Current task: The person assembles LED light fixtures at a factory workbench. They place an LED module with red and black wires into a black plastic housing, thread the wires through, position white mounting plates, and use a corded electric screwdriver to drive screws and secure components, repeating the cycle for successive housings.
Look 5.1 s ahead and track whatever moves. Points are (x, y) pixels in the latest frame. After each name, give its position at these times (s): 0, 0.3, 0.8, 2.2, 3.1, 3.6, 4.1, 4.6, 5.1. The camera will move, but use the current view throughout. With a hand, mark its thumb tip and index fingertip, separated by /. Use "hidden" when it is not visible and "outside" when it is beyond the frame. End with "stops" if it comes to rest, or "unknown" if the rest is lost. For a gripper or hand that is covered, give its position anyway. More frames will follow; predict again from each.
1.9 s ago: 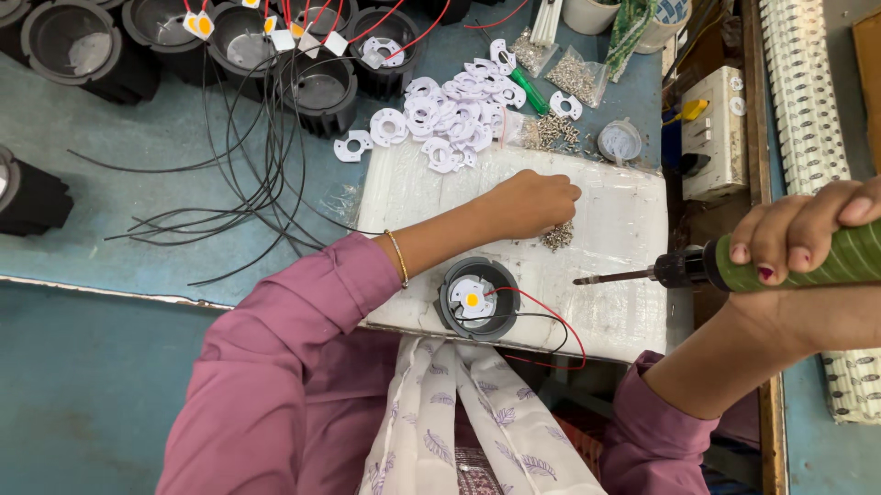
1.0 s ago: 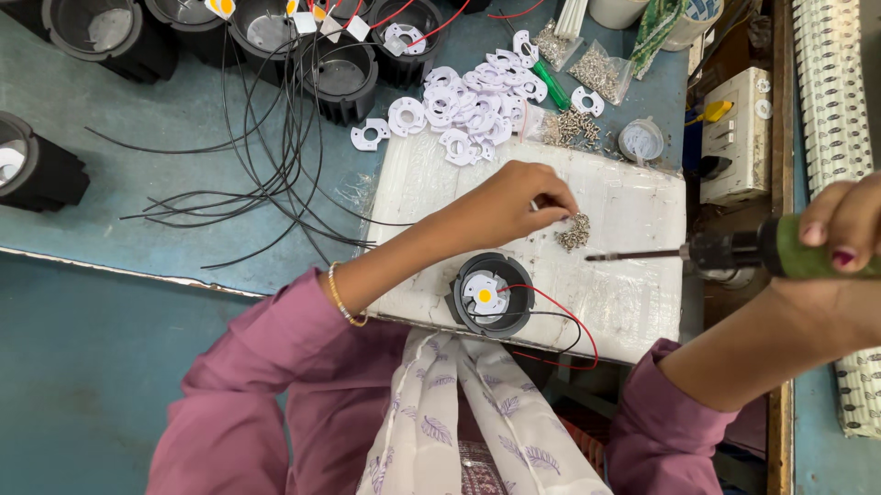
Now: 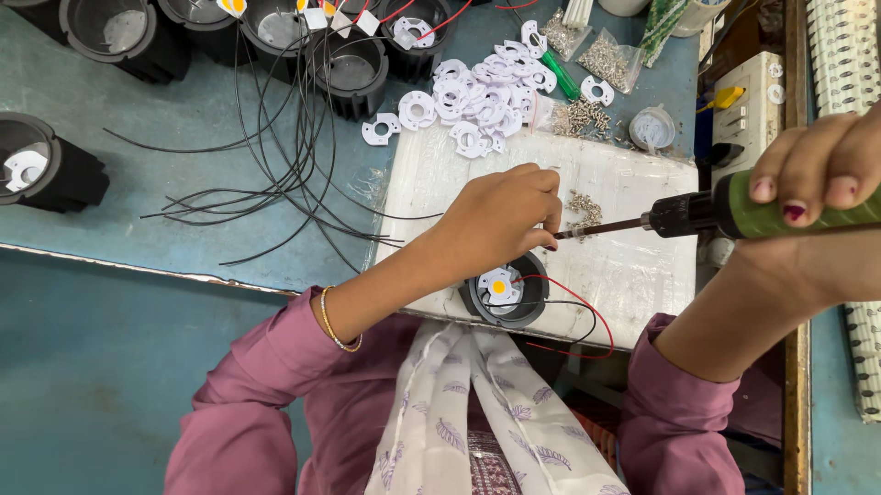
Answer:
green electric screwdriver: (778, 205) (777, 204) (772, 205) (745, 218) (747, 241) (753, 241) (736, 237) (720, 226) (712, 237)
black housing with wired LED module: (505, 290) (505, 290) (505, 290) (497, 260) (511, 273) stops
small metal screw: (559, 235) (562, 236) (560, 235) (531, 248) (523, 269) hidden hidden hidden hidden
left hand: (553, 248)/(545, 232) (559, 251)/(551, 234) (518, 305)/(525, 167) (506, 303)/(484, 196) (472, 287)/(470, 284) (487, 283)/(489, 261) (480, 286)/(488, 265) (479, 287)/(487, 270) (478, 292)/(490, 276)
right hand: outside/(849, 213) outside/(851, 211) outside/(871, 166) outside/(829, 180) outside/(828, 194) outside/(802, 199) outside/(742, 212) (869, 279)/(680, 205) (856, 310)/(652, 219)

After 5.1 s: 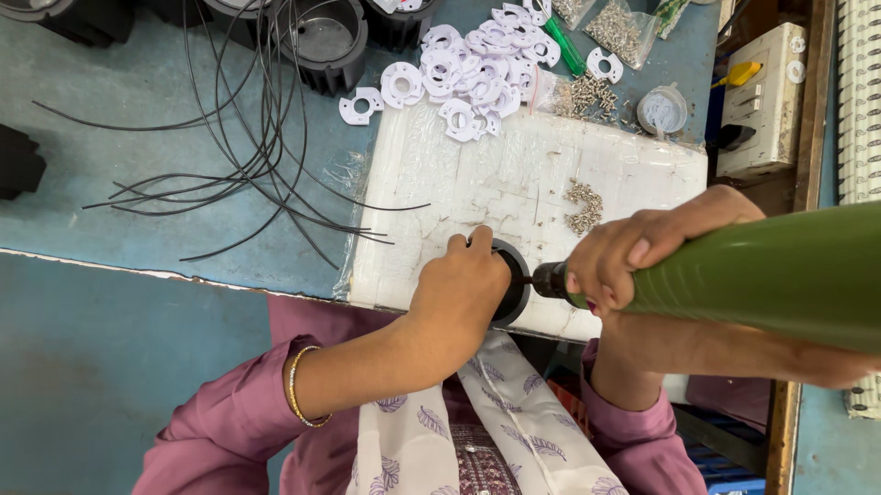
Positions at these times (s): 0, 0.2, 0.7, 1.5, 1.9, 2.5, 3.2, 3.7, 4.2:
green electric screwdriver: (730, 275) (747, 285) (791, 310) (723, 275) (690, 285) (699, 301) outside outside outside
black housing with wired LED module: (504, 282) (504, 286) (481, 302) (480, 286) (481, 287) (481, 287) (476, 301) (483, 294) (481, 287)
left hand: (463, 303)/(476, 287) (463, 307)/(476, 290) (438, 312)/(461, 218) (472, 335)/(488, 242) (470, 337)/(487, 241) (469, 338)/(485, 244) (471, 344)/(486, 257) (482, 339)/(489, 249) (491, 328)/(481, 239)
right hand: outside/(660, 246) outside/(634, 254) (867, 412)/(667, 281) (630, 247)/(627, 250) (576, 274)/(583, 254) (551, 291)/(564, 275) (676, 373)/(736, 364) (798, 422)/(801, 405) (668, 397)/(640, 380)

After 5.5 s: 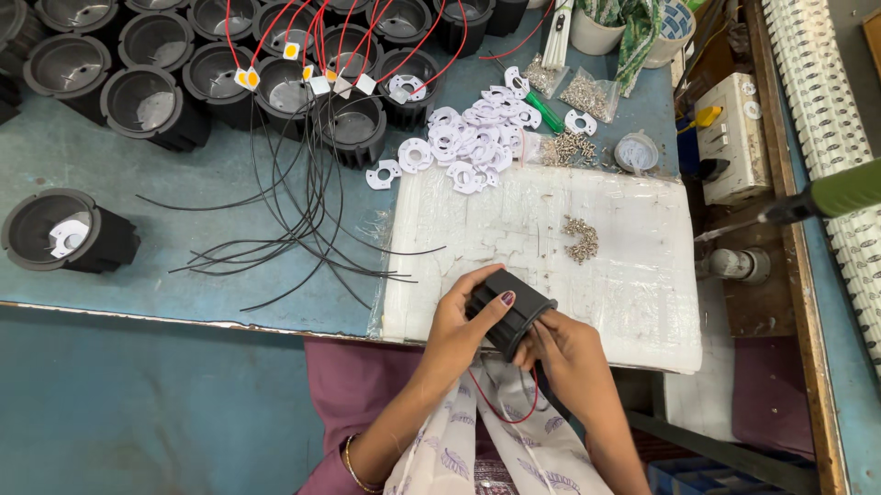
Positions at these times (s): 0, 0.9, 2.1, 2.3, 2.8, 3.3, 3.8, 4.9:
black housing with wired LED module: (508, 312) (506, 310) (535, 341) (526, 339) (502, 308) (497, 307) (493, 301) (498, 306)
left hand: (504, 299)/(502, 271) (469, 283)/(477, 287) (260, 103)/(282, 113) (227, 103)/(247, 114) (446, 289)/(463, 282) (494, 313)/(480, 268) (472, 291)/(465, 264) (474, 301)/(467, 266)
right hand: (532, 323)/(514, 324) (522, 308)/(516, 325) (582, 333)/(577, 305) (573, 331)/(565, 305) (532, 299)/(531, 284) (498, 304)/(523, 287) (522, 387)/(510, 371) (515, 328)/(514, 326)

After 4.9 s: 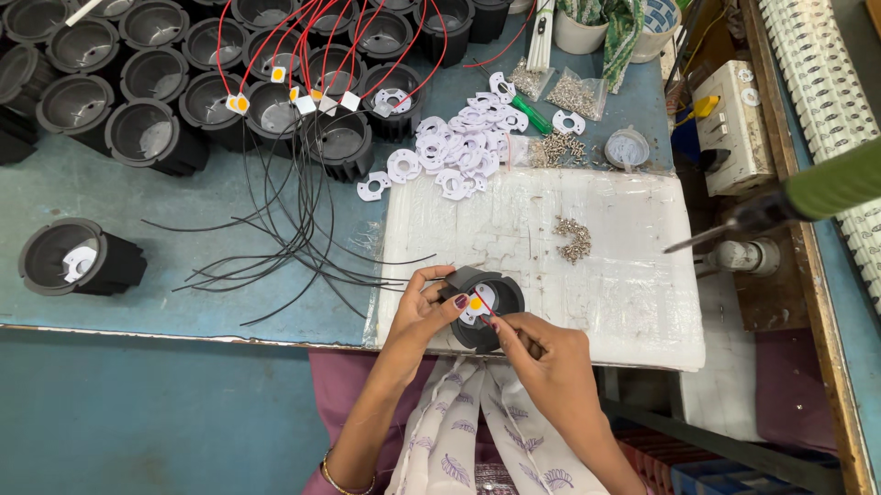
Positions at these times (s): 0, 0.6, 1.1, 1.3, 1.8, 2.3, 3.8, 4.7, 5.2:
black housing with wired LED module: (483, 308) (490, 318) (492, 322) (492, 323) (491, 330) (460, 326) (480, 326) (482, 315) (481, 316)
left hand: (459, 304)/(454, 270) (493, 348)/(466, 279) (496, 360)/(485, 279) (492, 369)/(489, 284) (481, 375)/(496, 295) (418, 327)/(457, 272) (477, 332)/(471, 278) (456, 305)/(464, 279) (452, 308)/(461, 277)
right hand: (499, 329)/(499, 327) (496, 341)/(502, 348) (508, 345)/(499, 366) (548, 329)/(540, 343) (499, 283)/(500, 289) (544, 228)/(502, 226) (543, 253)/(515, 273) (554, 239)/(532, 262) (552, 238)/(531, 261)

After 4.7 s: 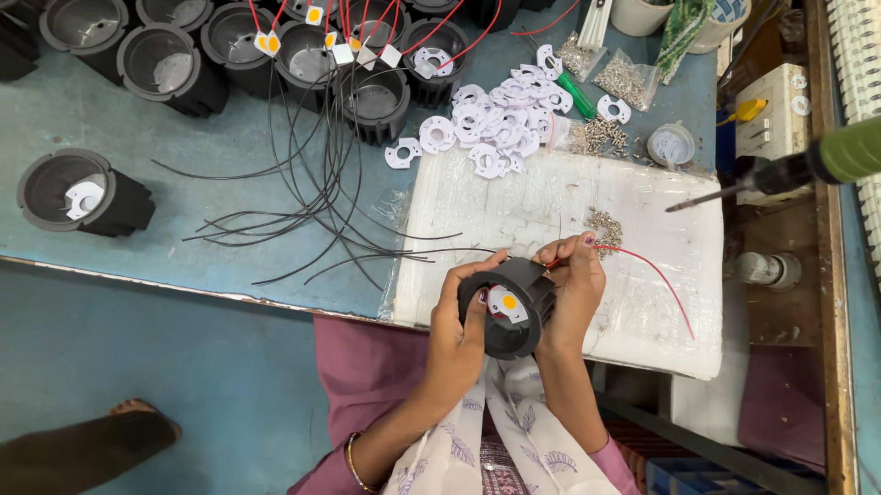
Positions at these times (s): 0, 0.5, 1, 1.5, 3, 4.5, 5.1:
black housing with wired LED module: (507, 308) (506, 308) (510, 303) (506, 323) (545, 1) (538, 15) (538, 15)
empty black plastic housing: outside outside outside outside outside outside (566, 189)
left hand: (482, 295)/(494, 269) (477, 297)/(491, 266) (485, 310)/(496, 266) (491, 309)/(496, 293) (481, 243)/(488, 236) (478, 239)/(486, 240) (458, 253)/(467, 243)
right hand: (592, 238)/(564, 259) (591, 236)/(563, 257) (591, 230)/(564, 251) (537, 239)/(500, 248) outside outside (610, 163)/(627, 156)

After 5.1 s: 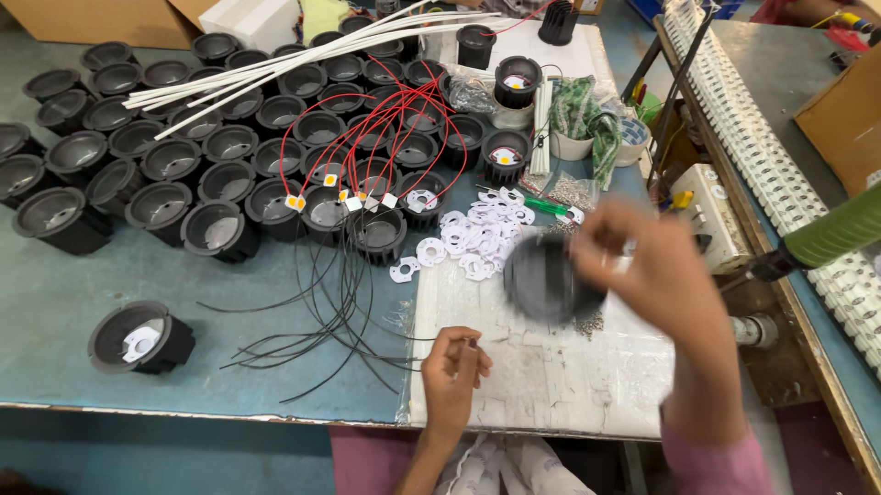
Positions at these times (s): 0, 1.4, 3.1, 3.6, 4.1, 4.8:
empty black plastic housing: (553, 278) (535, 367) stops
LED module with red and black wires: hidden (673, 478) hidden hidden (534, 440) (516, 478)
thin paste applicator stick: hidden hidden (634, 238) (646, 231) (651, 245) (777, 261)
left hand: (474, 346)/(480, 336) outside/(660, 456) unknown
right hand: (580, 254)/(592, 247) (724, 489)/(715, 414) (640, 240)/(637, 237) (650, 232)/(646, 236) (664, 242)/(660, 243) (806, 272)/(797, 266)

